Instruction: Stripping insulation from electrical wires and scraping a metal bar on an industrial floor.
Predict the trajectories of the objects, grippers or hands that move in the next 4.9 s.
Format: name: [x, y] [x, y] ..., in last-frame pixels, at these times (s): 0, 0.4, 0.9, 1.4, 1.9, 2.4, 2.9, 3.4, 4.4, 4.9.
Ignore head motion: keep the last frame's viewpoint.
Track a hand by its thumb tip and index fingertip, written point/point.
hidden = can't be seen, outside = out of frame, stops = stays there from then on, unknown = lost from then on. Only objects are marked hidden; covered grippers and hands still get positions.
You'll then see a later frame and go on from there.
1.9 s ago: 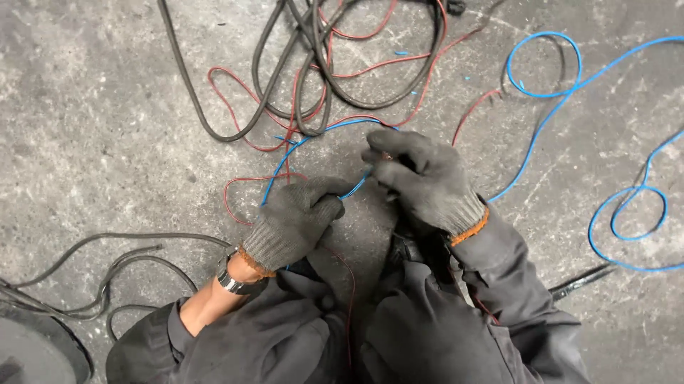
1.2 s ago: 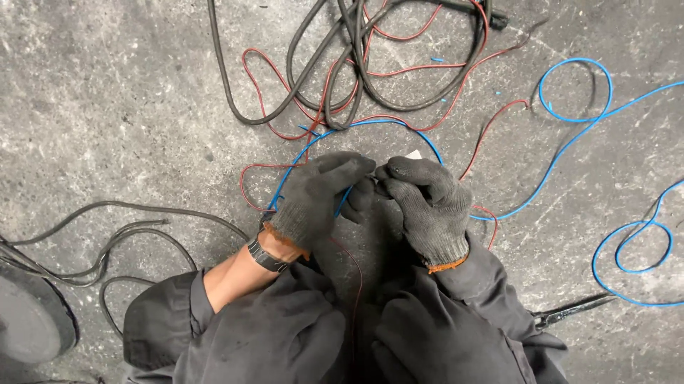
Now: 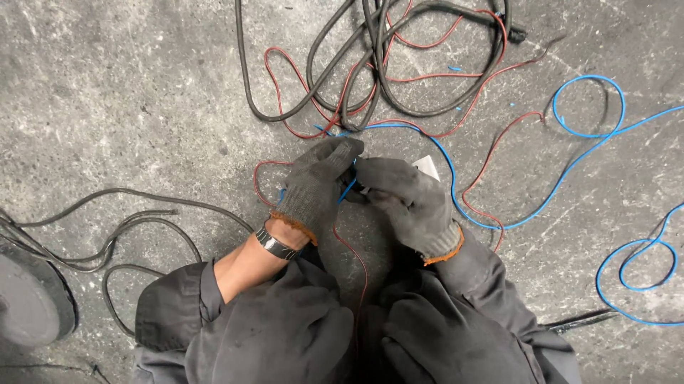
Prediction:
blue insulated wire: [349, 187] [346, 180] [346, 190] [351, 197] [346, 185] [333, 173] [336, 183] [352, 182] [366, 194] [341, 179]
left hand: [346, 152]/[358, 150] [344, 148]/[361, 151] [346, 147]/[356, 152] [356, 173]/[373, 176] [352, 156]/[369, 170] [315, 143]/[329, 138] [341, 159]/[345, 156] [340, 174]/[349, 149] [370, 189]/[377, 179] [341, 159]/[352, 156]
right hand: [379, 191]/[367, 172] [385, 181]/[370, 156] [371, 195]/[359, 168] [387, 169]/[375, 168] [389, 161]/[364, 173] [372, 172]/[351, 191] [347, 203]/[369, 131] [364, 175]/[365, 149] [390, 169]/[387, 152] [376, 202]/[375, 153]

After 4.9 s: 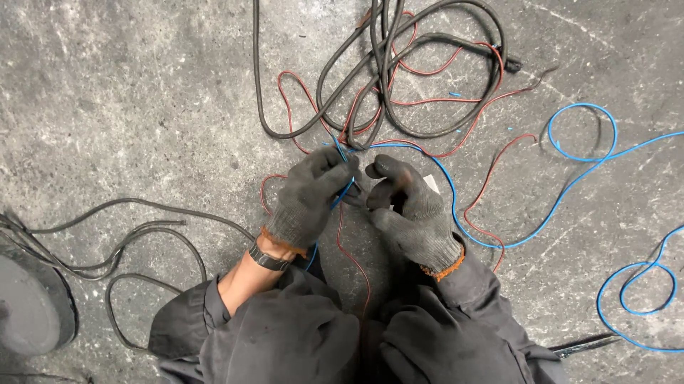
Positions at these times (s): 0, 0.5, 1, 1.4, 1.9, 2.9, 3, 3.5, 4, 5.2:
blue insulated wire: [347, 188] [345, 189] [331, 205] [261, 248] [353, 218] [384, 190] [384, 192] [398, 213] [387, 202] [351, 232]
left hand: [348, 169]/[358, 167] [346, 175]/[354, 171] [311, 189]/[326, 190] [258, 264]/[274, 264] [214, 230]/[223, 235] [385, 199]/[387, 178] [387, 203]/[387, 182] [387, 229]/[395, 217] [388, 210]/[388, 189] [348, 175]/[355, 172]
right hand: [379, 211]/[379, 165] [402, 189]/[379, 159] [379, 201]/[353, 201] [321, 227]/[322, 255] [479, 191]/[484, 232] [469, 177]/[442, 169] [466, 179]/[444, 169] [435, 162]/[409, 158] [428, 173]/[406, 168] [403, 174]/[381, 171]

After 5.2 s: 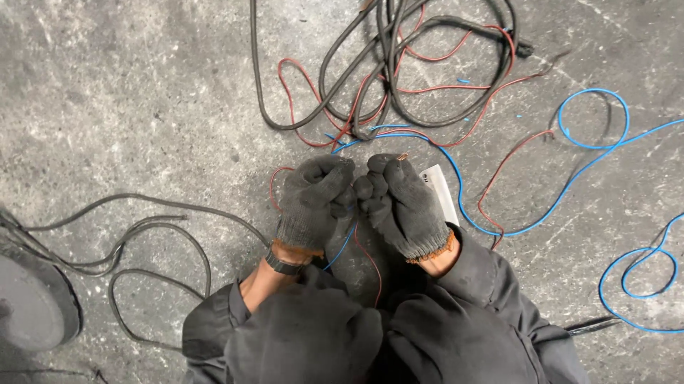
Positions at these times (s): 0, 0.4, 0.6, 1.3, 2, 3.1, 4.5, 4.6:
blue insulated wire: [351, 229] [350, 204] [377, 173] [420, 193] [331, 137] [286, 164] [331, 175] [347, 169]
steel cleaver with taped handle: [441, 201] [441, 201] [441, 201] [441, 201] [441, 201] [421, 202] [403, 200] [413, 186]
left hand: [345, 170]/[352, 167] [275, 147]/[283, 143] [264, 131]/[272, 131] [384, 205]/[397, 184] [324, 123]/[313, 93] [285, 187]/[296, 177] [309, 222]/[320, 207] [320, 211]/[334, 198]
right hand: [402, 168]/[379, 166] [414, 174]/[399, 177] [476, 145]/[454, 142] [520, 137]/[498, 135] [381, 230]/[364, 212] [408, 214]/[432, 180] [381, 155]/[348, 149] [408, 144]/[377, 135]

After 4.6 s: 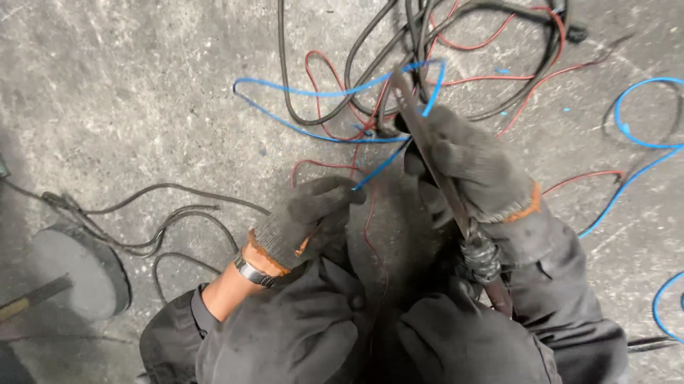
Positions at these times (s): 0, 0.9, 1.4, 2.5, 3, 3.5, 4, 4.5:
blue insulated wire: [376, 171] [443, 160] [415, 167] [409, 180] [422, 173] [410, 152] [406, 162] [397, 167]
steel cleaver with taped handle: [447, 192] [484, 262] [475, 265] [456, 264] [463, 251] [475, 255] [454, 249] [447, 254]
left hand: [347, 212]/[362, 199] [402, 212]/[419, 191] [369, 231]/[379, 202] [360, 242]/[371, 221] [390, 263]/[402, 240] [372, 203]/[382, 203] [343, 214]/[356, 193] [340, 219]/[349, 199]
right hand: [442, 147]/[410, 135] [447, 208]/[440, 158] [425, 240]/[401, 188] [413, 239]/[408, 214] [434, 221]/[444, 213] [447, 225]/[409, 173] [413, 232]/[394, 185] [406, 239]/[396, 199]

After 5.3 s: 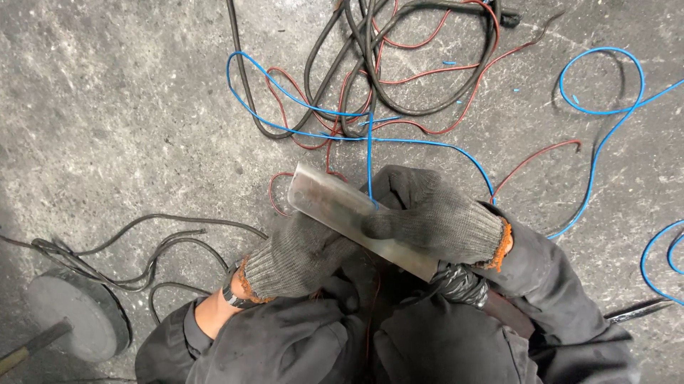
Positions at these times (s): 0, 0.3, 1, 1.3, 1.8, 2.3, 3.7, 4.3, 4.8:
blue insulated wire: [370, 176] [357, 183] [346, 162] [352, 160] [356, 164] [352, 170] [380, 210] [284, 200] [312, 206]
steel cleaver with taped handle: [391, 243] [430, 208] [381, 236] [386, 236] [381, 239] [377, 241] [417, 206] [371, 232] [362, 231]
left hand: [329, 355]/[347, 345] [345, 231]/[357, 227] [328, 234]/[335, 209] [332, 258]/[343, 238] [324, 372]/[338, 353] [308, 346]/[328, 328] [305, 289]/[328, 291] [274, 222]/[291, 209] [293, 259]/[303, 245]
right hand: [365, 229]/[384, 214] [413, 184]/[406, 171] [348, 235]/[330, 198] [349, 231]/[335, 188] [353, 234]/[345, 206] [349, 235]/[354, 208] [378, 195]/[387, 179] [346, 222]/[335, 176] [340, 219]/[347, 227]

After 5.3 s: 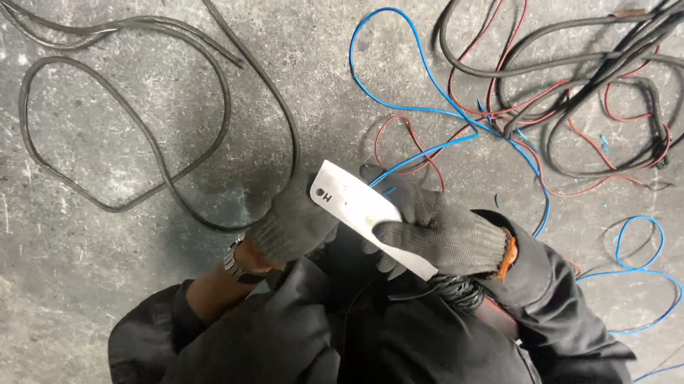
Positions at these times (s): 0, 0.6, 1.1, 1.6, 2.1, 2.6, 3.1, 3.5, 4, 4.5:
blue insulated wire: [387, 174] [407, 172] [419, 176] [430, 177] [411, 182] [410, 187] [416, 276] [371, 161] [398, 162] [398, 165]
steel cleaver with taped handle: [400, 241] [410, 237] [421, 225] [430, 216] [414, 222] [421, 231] [488, 204] [445, 214] [416, 227] [416, 232]
left hand: [336, 228]/[337, 213] [350, 228]/[363, 220] [375, 242]/[379, 227] [348, 274]/[355, 263] [363, 225]/[380, 216] [359, 224]/[369, 216] [355, 207]/[364, 192] [354, 183]/[367, 167] [343, 208]/[351, 193] [344, 209]/[352, 190]
right hand: [381, 234]/[365, 197] [388, 228]/[397, 218] [408, 215]/[401, 201] [421, 203]/[431, 194] [397, 208]/[401, 197] [413, 229]/[405, 225] [469, 189]/[462, 165] [447, 195]/[423, 165] [406, 222]/[387, 161] [399, 226]/[384, 187]

